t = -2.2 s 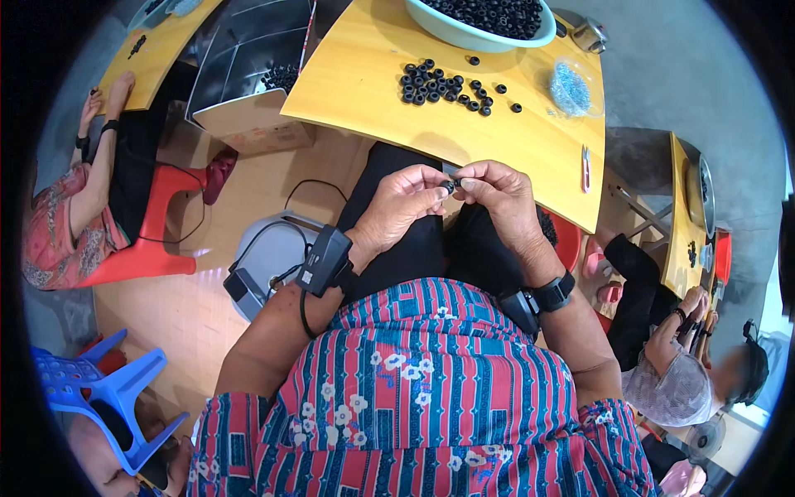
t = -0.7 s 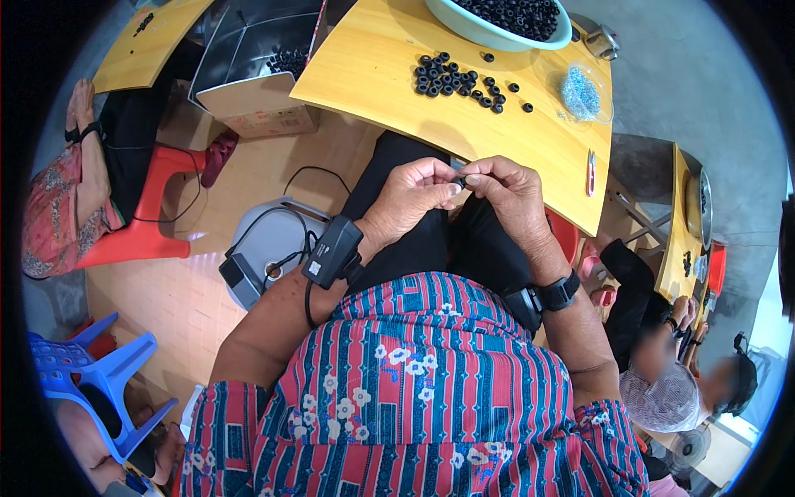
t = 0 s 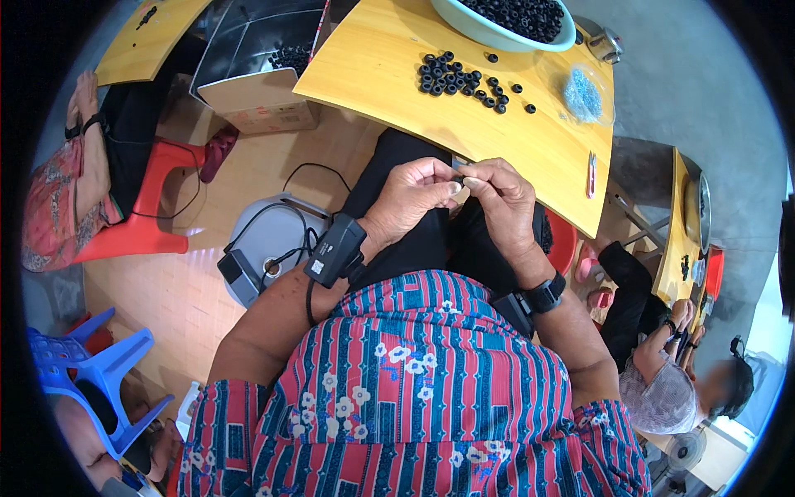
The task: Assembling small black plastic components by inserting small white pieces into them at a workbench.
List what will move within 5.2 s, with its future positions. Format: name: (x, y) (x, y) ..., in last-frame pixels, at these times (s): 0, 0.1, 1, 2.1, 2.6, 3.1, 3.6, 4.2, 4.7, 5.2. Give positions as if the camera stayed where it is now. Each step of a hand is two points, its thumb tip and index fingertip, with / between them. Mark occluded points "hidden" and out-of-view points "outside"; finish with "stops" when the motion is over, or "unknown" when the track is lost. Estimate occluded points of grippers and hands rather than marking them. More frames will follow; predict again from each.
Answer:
left hand: (455, 186)/(457, 181) (454, 186)/(457, 181) (454, 188)/(460, 182) (461, 200)/(468, 167) (466, 200)/(470, 172) (463, 201)/(468, 175) (463, 200)/(469, 174) (459, 197)/(467, 174) (442, 192)/(449, 174) (441, 205)/(458, 183)
right hand: (467, 181)/(464, 172) (467, 181)/(464, 171) (475, 177)/(462, 172) (462, 196)/(453, 186) (462, 197)/(455, 180) (462, 197)/(456, 181) (461, 197)/(456, 183) (458, 193)/(453, 183) (624, 237)/(622, 231) (595, 234)/(602, 231)

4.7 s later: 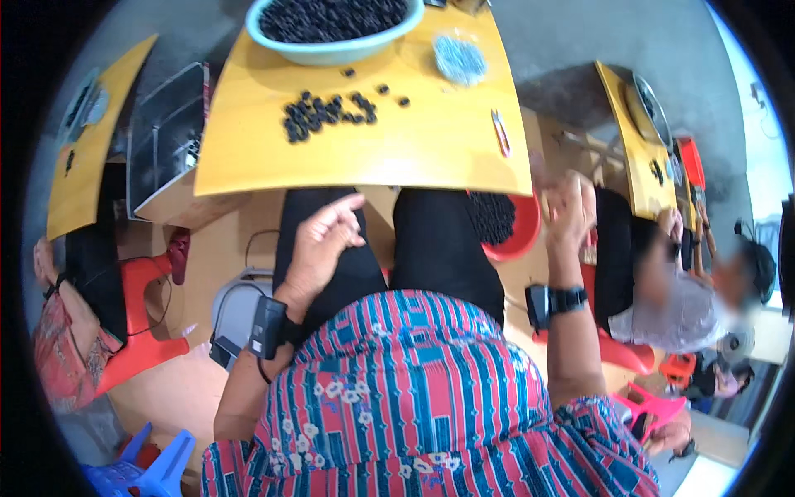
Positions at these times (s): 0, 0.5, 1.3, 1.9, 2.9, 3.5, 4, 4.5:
stainless steel mug: (470, 4) (470, 4) (470, 4) (470, 4) (546, 36) (435, 205) (352, 261) (357, 227)
steel mug lid with knob: outside outside outside outside (556, 25) (439, 190) (330, 278) (185, 205)
left hand: (355, 223)/(360, 201) (356, 237)/(364, 209) (357, 222)/(358, 207) (353, 244)/(354, 223) (356, 239)/(361, 219) (372, 259)/(370, 194) (332, 261)/(329, 235) (185, 231)/(175, 179)
right hand: (571, 181)/(567, 175) (547, 188)/(555, 181) (381, 124)/(387, 89) (530, 28)/(532, 23) (561, 54)/(553, 69) (487, 216)/(487, 250) (408, 261)/(428, 282) (425, 239)/(433, 262)

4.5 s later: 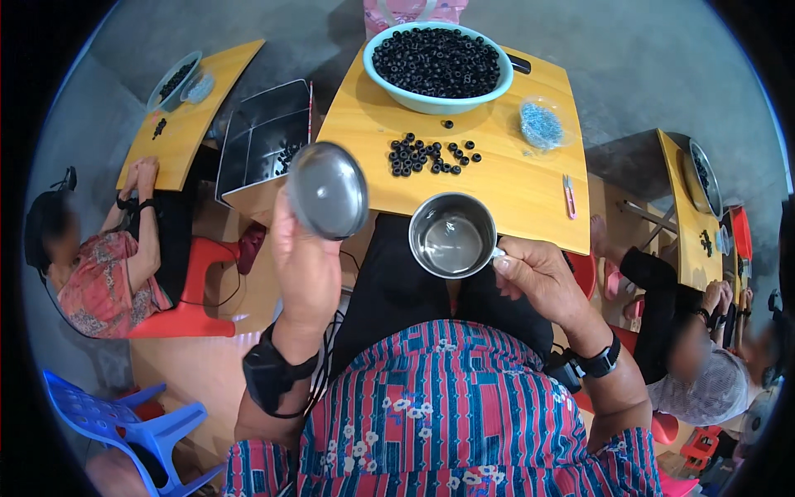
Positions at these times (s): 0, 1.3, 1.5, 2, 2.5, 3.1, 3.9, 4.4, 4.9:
stainless steel mug: (452, 236) (658, 313) (677, 316) (713, 308) (692, 263) (687, 260) (472, 207) (464, 222) (470, 203)
steel mug lid with knob: (328, 190) (373, 265) (370, 262) (373, 256) (359, 262) (366, 251) (385, 206) (457, 220) (479, 190)
left hand: (322, 209)/(317, 171) (365, 265)/(375, 251) (361, 265)/(371, 252) (365, 261)/(375, 244) (353, 266)/(361, 251) (359, 256)/(369, 242) (362, 211)/(357, 184) (439, 235)/(444, 211) (467, 216)/(469, 178)
right hand: (495, 257)/(497, 280) (723, 459)/(711, 396) unknown

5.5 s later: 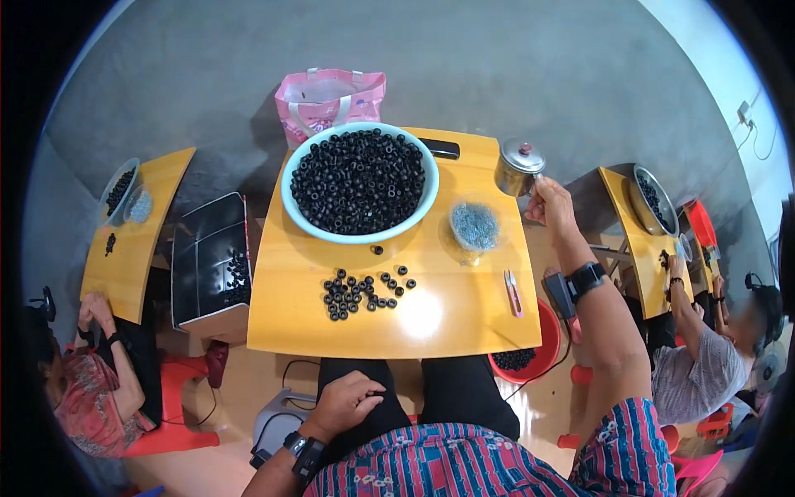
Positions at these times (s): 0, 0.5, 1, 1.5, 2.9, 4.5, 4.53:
stainless steel mug: (515, 174) (486, 168) (484, 155) stops
steel mug lid with knob: (523, 155) (493, 153) (488, 143) stops
cluster of black plastic rings: (360, 293) (360, 293) (360, 293) (360, 293) (348, 296) (333, 294) (333, 294)
right hand: (537, 179)/(533, 194) (506, 167)/(502, 181) (522, 160)/(524, 154) (436, 295)/(433, 266) (366, 322)/(363, 257) (372, 225)/(351, 212) (372, 223)/(351, 210)

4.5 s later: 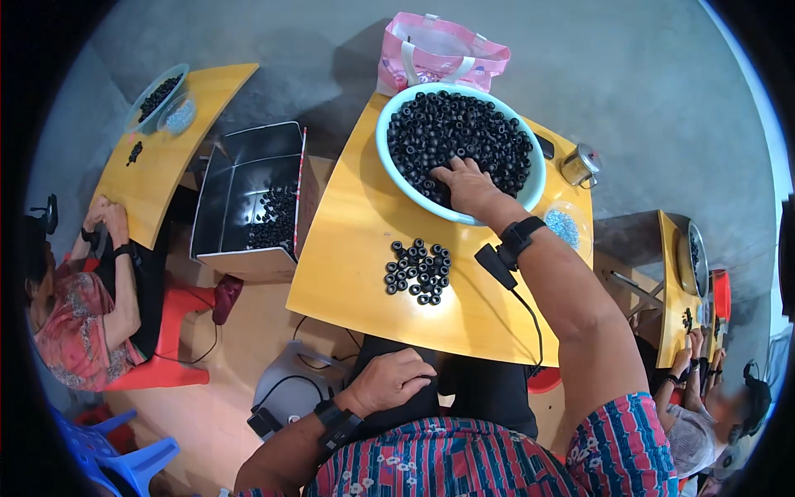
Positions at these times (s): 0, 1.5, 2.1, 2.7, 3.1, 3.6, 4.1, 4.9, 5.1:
handful of black plastic rings: hidden (464, 161) (535, 213) (474, 283) (473, 281) (469, 276) (475, 276) (485, 279) (485, 279)
left hand: (427, 381)/(430, 374) (428, 380)/(431, 373) (427, 374)/(437, 365) (452, 289)/(458, 258) stops
right hand: (454, 197)/(433, 176) (455, 165)/(452, 164) (514, 195)/(520, 190) (467, 277)/(466, 272) (466, 272)/(466, 268) (466, 277)/(470, 263) (472, 271)/(479, 257) (535, 241)/(545, 230) (536, 243)/(544, 236)

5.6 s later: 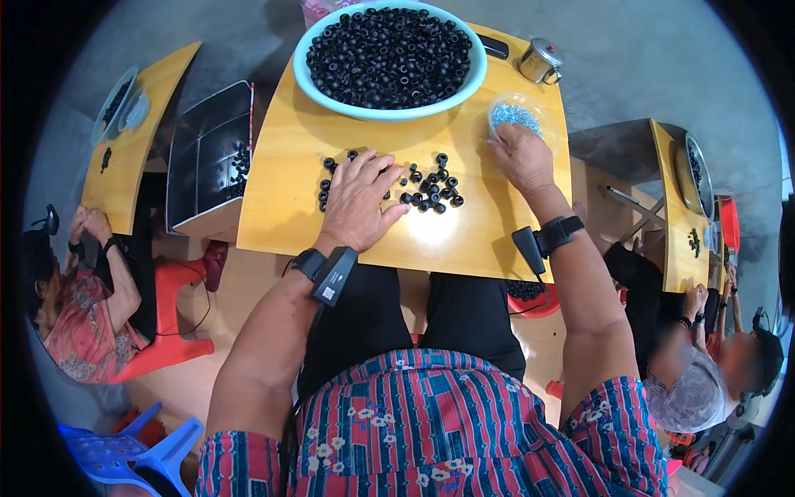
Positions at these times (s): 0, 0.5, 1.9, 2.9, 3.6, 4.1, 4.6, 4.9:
handful of tiny bluish-white pieces: hidden hidden (507, 134) (507, 132) (524, 141) (509, 172) (506, 189) (506, 189)
right hand: (493, 143)/(505, 141) (489, 138)/(507, 143) (495, 132)/(502, 140) (497, 126)/(506, 137) (511, 136)/(519, 149) (506, 167)/(507, 166) (557, 167)/(534, 160) (576, 183)/(556, 172)

